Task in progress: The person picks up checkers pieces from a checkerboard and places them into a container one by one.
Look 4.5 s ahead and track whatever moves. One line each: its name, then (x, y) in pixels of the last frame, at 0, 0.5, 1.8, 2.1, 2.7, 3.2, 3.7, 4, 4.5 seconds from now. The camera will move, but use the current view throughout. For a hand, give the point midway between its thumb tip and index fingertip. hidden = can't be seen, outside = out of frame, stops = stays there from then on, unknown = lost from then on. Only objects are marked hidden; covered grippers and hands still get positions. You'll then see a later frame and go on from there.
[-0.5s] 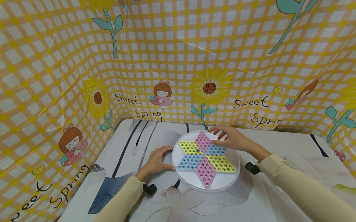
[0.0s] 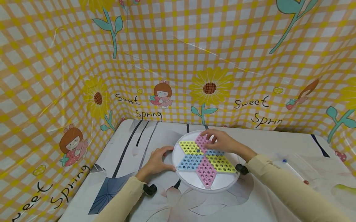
blue glass marble: (198, 151) (198, 151) (198, 150) (198, 149) (197, 147) (197, 143) (197, 142) (197, 141) (207, 140)
right hand: (211, 141) (206, 146) (208, 151) unknown

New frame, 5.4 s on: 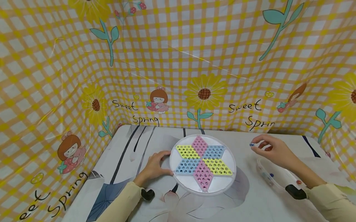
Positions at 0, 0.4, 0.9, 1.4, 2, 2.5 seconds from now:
blue glass marble: (252, 145) (268, 149) (269, 152) (269, 158) (268, 160) hidden
right hand: (259, 146) (275, 150) (277, 153) (276, 158) (275, 160) (275, 157)

